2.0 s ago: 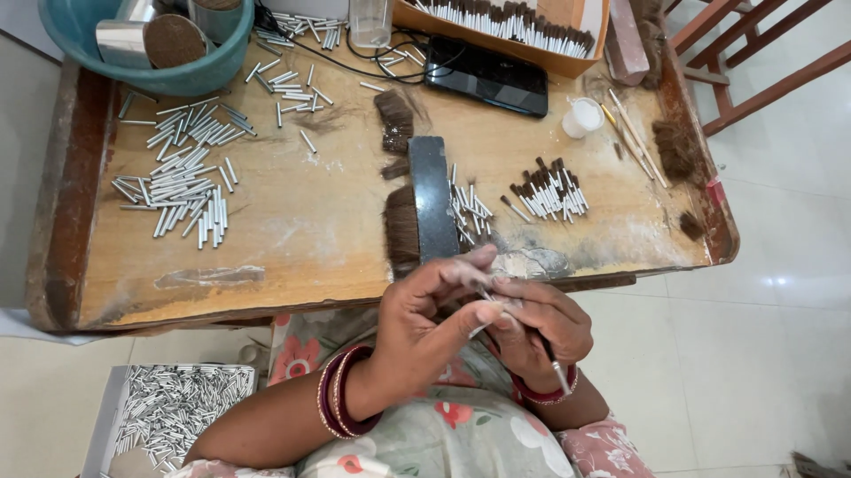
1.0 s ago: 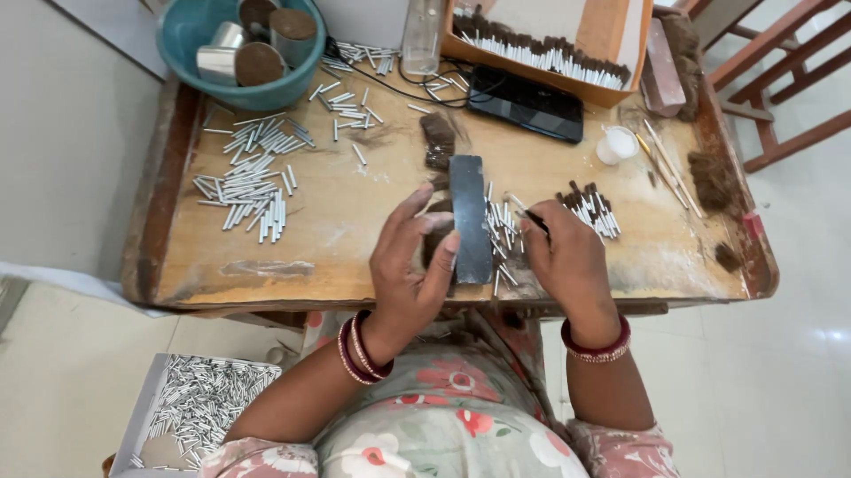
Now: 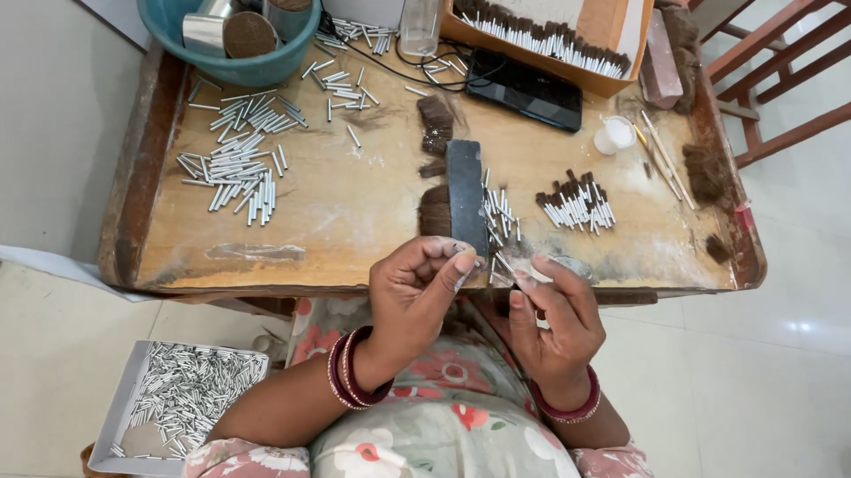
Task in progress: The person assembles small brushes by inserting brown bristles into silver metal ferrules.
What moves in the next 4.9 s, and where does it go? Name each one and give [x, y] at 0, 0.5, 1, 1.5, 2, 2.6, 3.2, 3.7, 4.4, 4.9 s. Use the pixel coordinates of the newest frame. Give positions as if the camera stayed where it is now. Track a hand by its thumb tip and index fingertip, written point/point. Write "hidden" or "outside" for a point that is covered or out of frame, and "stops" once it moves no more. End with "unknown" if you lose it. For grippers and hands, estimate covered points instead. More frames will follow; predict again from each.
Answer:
thin black-handled brush tool: [521, 285] [518, 295] [568, 350] [560, 349] [534, 231] [527, 217] [599, 277] [568, 334] [547, 345] [523, 288]
silver ferrule with brown bristles: [471, 258] [468, 267] [505, 309] [507, 303] hidden hidden hidden hidden hidden hidden
silver ferrule with brown bristles: hidden hidden hidden hidden hidden hidden [556, 260] [523, 298] [510, 291] [476, 258]
left hand: [463, 260]/[466, 255] [467, 268]/[466, 274] [490, 294]/[493, 299] [506, 311]/[513, 306] [726, 475]/[771, 431] outside [542, 311]/[546, 282] [510, 299]/[520, 298] [504, 287]/[510, 287] [467, 259]/[472, 256]
right hand: [517, 291]/[521, 274] [512, 288]/[523, 280] [516, 323]/[525, 312] [514, 325]/[521, 314] [514, 225]/[521, 219] [513, 210]/[523, 207] [574, 266]/[588, 263] [517, 305]/[535, 302] [517, 293]/[525, 294] [527, 288]/[535, 280]

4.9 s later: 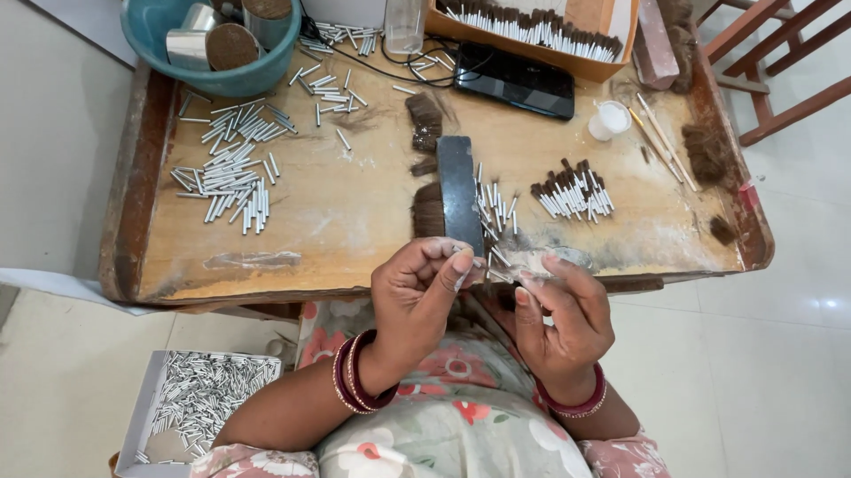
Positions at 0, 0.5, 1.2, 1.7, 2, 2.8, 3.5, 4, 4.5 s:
thin black-handled brush tool: [519, 285] [514, 288] [568, 350] [558, 339] [571, 247] [537, 308] [509, 292] [566, 356] [555, 370]
silver ferrule with brown bristles: [469, 258] [470, 265] [505, 310] [513, 301] hidden hidden hidden hidden hidden
silver ferrule with brown bristles: hidden hidden hidden hidden hidden [493, 281] [471, 266] [504, 312] [500, 307]
left hand: [460, 259]/[465, 256] [474, 268]/[470, 273] [487, 291]/[492, 296] [514, 309]/[523, 309] [452, 240]/[440, 215] [479, 287]/[483, 280] [475, 275]/[473, 281] [490, 304]/[496, 304] [504, 322]/[508, 320]
right hand: [522, 286]/[529, 277] [510, 287]/[519, 279] [517, 326]/[525, 316] [519, 323]/[520, 305] [552, 233]/[559, 223] [494, 324]/[540, 263] [509, 291]/[517, 287] [515, 324]/[523, 312] [510, 334]/[525, 329]

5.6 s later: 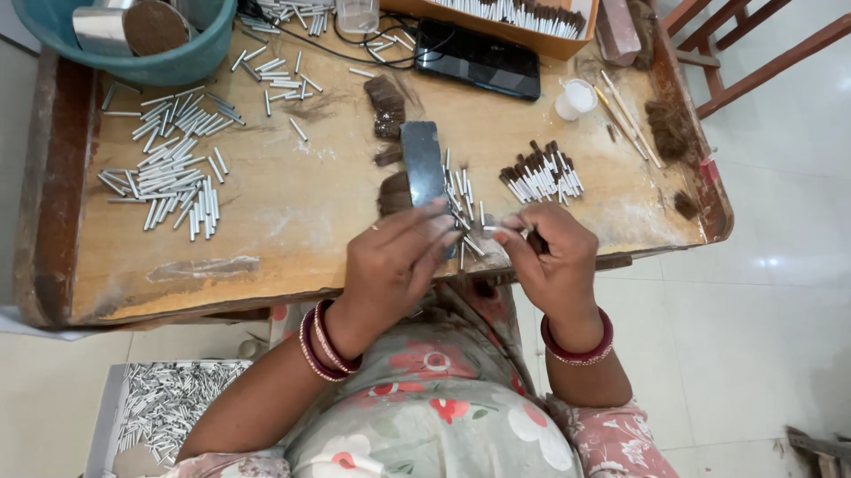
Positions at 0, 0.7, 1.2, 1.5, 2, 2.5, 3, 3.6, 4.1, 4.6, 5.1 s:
thin black-handled brush tool: [529, 236] [483, 276] [516, 319] [536, 338] [523, 329] [504, 229] [505, 285] [485, 277] [530, 322] [530, 343] [562, 204]
silver ferrule with brown bristles: [492, 230] [445, 256] [468, 289] [476, 301] [472, 284] hidden hidden hidden hidden hidden hidden
silver ferrule with brown bristles: hidden hidden hidden hidden hidden hidden [471, 261] [443, 256] [476, 297] [475, 300] hidden
left hand: [437, 230]/[435, 214] [436, 254]/[438, 254] [452, 280]/[452, 278] [459, 290]/[463, 291] [471, 297]/[479, 296] [395, 221]/[386, 201] [463, 263]/[464, 251] [444, 262]/[441, 267] [464, 299]/[464, 289] [466, 302]/[469, 297] [403, 217]/[387, 183]
right hand: [500, 226]/[511, 222] [479, 273]/[488, 266] [477, 296]/[488, 281] [488, 314]/[496, 302] [488, 313]/[496, 300] [480, 224]/[492, 223] [472, 266]/[500, 254] [480, 276]/[489, 271] [485, 302]/[493, 291] [489, 310]/[497, 302] [541, 195]/[548, 189]

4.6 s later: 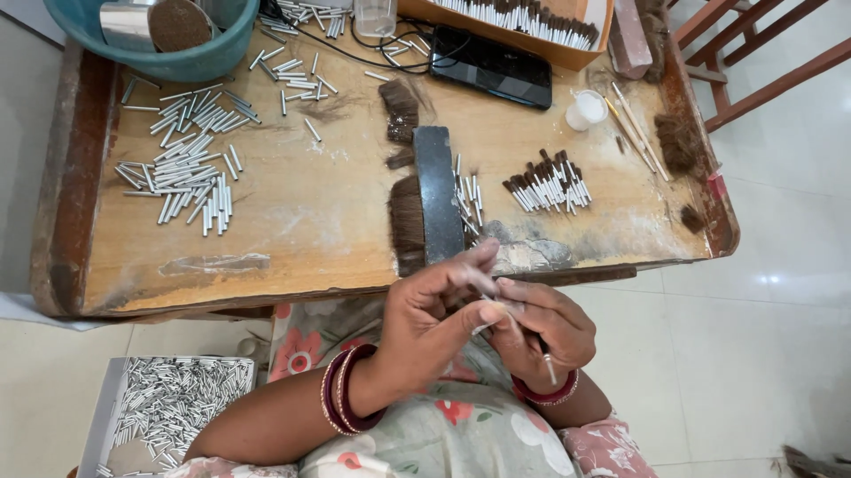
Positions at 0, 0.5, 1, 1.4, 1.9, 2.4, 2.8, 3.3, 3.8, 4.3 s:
thin black-handled brush tool: [543, 345] [578, 207] [491, 161] [537, 234] [484, 253] [481, 264] [549, 330] [554, 346] [571, 232] [496, 208]
silver ferrule with brown bristles: hidden hidden hidden [487, 234] [424, 220] [436, 237] [485, 292] [491, 290] hidden hidden
left hand: [482, 300]/[485, 296] [422, 212]/[408, 176] [407, 206]/[402, 194] [464, 235]/[462, 223] [415, 221]/[419, 217] [439, 241]/[439, 247] [487, 297]/[479, 290] [473, 287]/[475, 288] [445, 231]/[432, 193] [416, 218]/[410, 201]
right hand: [503, 310]/[511, 302] [557, 197]/[564, 192] [476, 175]/[476, 161] [492, 245]/[500, 236] [500, 260]/[506, 250] [490, 267]/[493, 263] [488, 304]/[495, 292] [498, 306]/[507, 299] [542, 218]/[549, 215] [495, 215]/[500, 206]

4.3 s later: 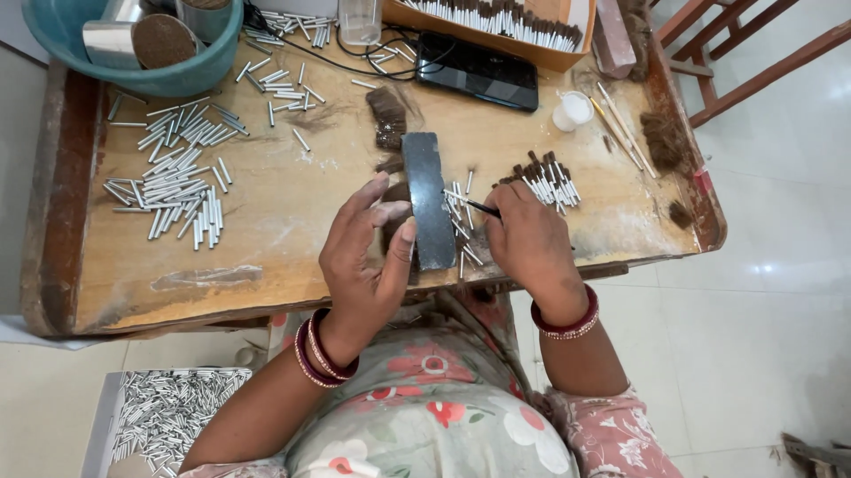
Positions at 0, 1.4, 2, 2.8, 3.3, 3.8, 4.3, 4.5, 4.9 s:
thin black-handled brush tool: [488, 210] [519, 310] [530, 350] [491, 169] [528, 306] [517, 281] [480, 274] [490, 285] [542, 333]
silver ferrule with brown bristles: hidden [472, 278] [479, 293] [491, 242] [499, 210] stops
silver ferrule with brown bristles: hidden hidden hidden hidden [478, 269] [447, 258] [433, 249] [422, 251] [475, 299]
left hand: [407, 222]/[400, 206] [457, 271]/[461, 274] [472, 297]/[473, 287] [403, 205]/[396, 190] [470, 272]/[479, 266] [450, 273]/[453, 273] [434, 255]/[434, 255] [430, 256]/[429, 264] [454, 296]/[458, 290]
right hand: [487, 217]/[492, 207] [484, 295]/[495, 272] [490, 306]/[501, 299] [484, 178]/[484, 170] [478, 278]/[491, 274] [474, 286]/[499, 228] [486, 280]/[491, 268] [481, 280]/[490, 266] [488, 310]/[493, 300]

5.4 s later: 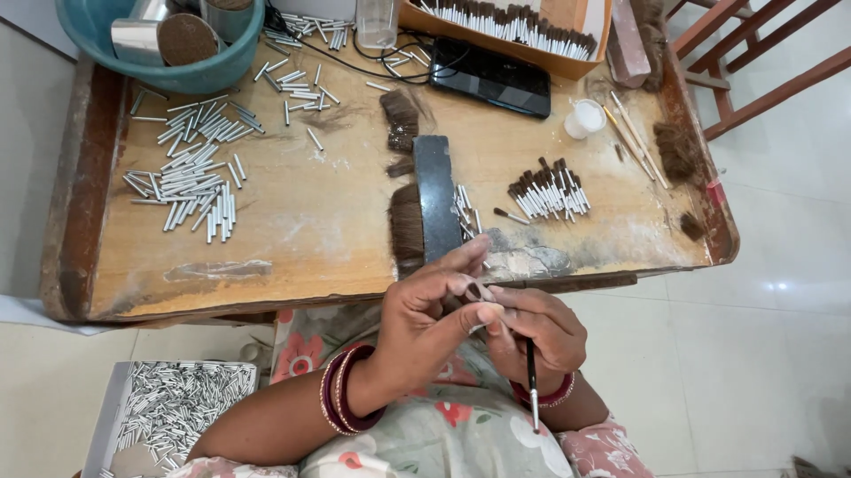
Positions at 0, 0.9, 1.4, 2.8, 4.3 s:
thin black-handled brush tool: [531, 364] [489, 229] [516, 294] [501, 280] [539, 366]
silver ferrule with brown bristles: hidden hidden [481, 265] [440, 236] [485, 296]
left hand: [487, 309]/[487, 301] [412, 231]/[408, 216] [464, 264]/[466, 253] [438, 243]/[440, 240] [486, 313]/[487, 311]
right hand: [489, 315]/[503, 313] [493, 237]/[495, 224] [487, 280]/[512, 252] [498, 282]/[504, 265] [495, 325]/[507, 316]

